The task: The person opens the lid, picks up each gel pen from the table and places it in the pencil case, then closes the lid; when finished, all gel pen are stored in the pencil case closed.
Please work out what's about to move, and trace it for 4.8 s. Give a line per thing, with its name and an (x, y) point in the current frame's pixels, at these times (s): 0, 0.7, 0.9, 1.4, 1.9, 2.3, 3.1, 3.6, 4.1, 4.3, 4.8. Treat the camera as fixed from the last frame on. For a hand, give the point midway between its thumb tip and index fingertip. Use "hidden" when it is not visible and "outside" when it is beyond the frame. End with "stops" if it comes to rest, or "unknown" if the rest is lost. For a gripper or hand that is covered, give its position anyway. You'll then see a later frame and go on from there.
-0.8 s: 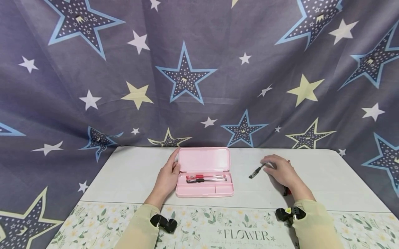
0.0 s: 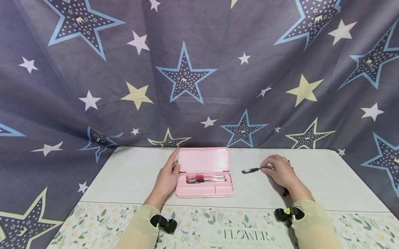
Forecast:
black gel pen: (259, 169) (252, 159) (245, 158) (231, 160) (213, 171) (206, 177) stops
right hand: (257, 169) (250, 160) (243, 158) (230, 160) (213, 172) (207, 176) (205, 180) (205, 180) (206, 178) (209, 174) (223, 164)

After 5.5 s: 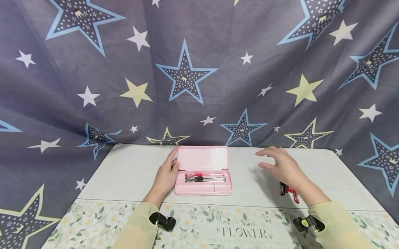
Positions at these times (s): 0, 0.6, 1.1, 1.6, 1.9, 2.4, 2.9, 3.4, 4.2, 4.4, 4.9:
red gel pen: (290, 176) (290, 176) (290, 176) (290, 176) (289, 178) (279, 176) (277, 174) (278, 177) (281, 180) (281, 180) (274, 173)
red gel pen: (287, 177) (287, 177) (287, 177) (287, 177) (285, 177) (280, 173) (277, 171) stops
black gel pen: (282, 184) (282, 184) (282, 184) (282, 184) (281, 178) (276, 177) (273, 174) stops
red gel pen: (294, 191) (294, 191) (294, 191) (294, 191) (293, 184) (278, 180) (272, 176) stops
right hand: (252, 158) (268, 163) (281, 168) (282, 173) (281, 174) (272, 174) (268, 173) (278, 176) (281, 181) (280, 181) (273, 174)

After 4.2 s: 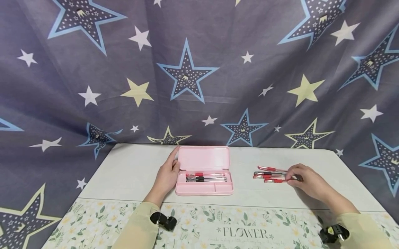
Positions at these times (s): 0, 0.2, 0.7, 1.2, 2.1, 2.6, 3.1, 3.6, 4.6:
red gel pen: (282, 181) (282, 180) (275, 173) (254, 168) (213, 169) (207, 173) stops
right hand: (281, 181) (281, 181) (274, 174) (254, 169) (215, 169) (207, 173) (207, 174) (207, 174) (215, 169)

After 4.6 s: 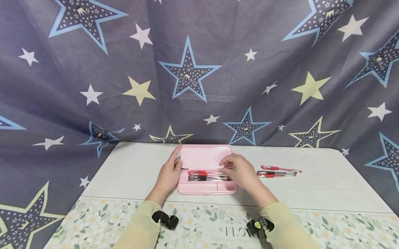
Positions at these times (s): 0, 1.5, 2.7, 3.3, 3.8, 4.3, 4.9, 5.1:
red gel pen: (282, 169) (282, 169) (282, 169) (281, 169) (281, 169) (279, 162) (268, 156) (260, 155)
right hand: (218, 168) (264, 159) (282, 166) (283, 169) (283, 170) (281, 164) (268, 157) (261, 156)

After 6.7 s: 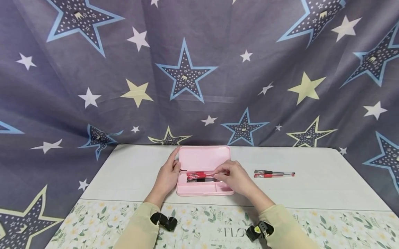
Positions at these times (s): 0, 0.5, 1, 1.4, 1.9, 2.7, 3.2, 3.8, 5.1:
right hand: (210, 175) (210, 177) (211, 177) (211, 177) (211, 177) (220, 171) (238, 166) (260, 162) (273, 173)

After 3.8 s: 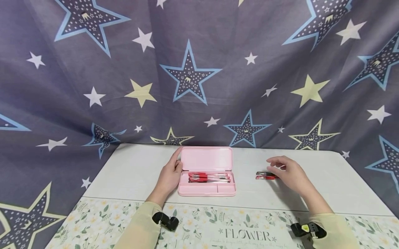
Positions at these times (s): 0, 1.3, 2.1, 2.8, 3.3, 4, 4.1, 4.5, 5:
black gel pen: (276, 174) (276, 174) (278, 177) (278, 176) (277, 169) (265, 163) (262, 161) (242, 159) (218, 166)
right hand: (262, 163) (275, 174) (276, 177) (277, 176) (276, 170) (265, 162) (261, 161) (243, 160) (219, 166)

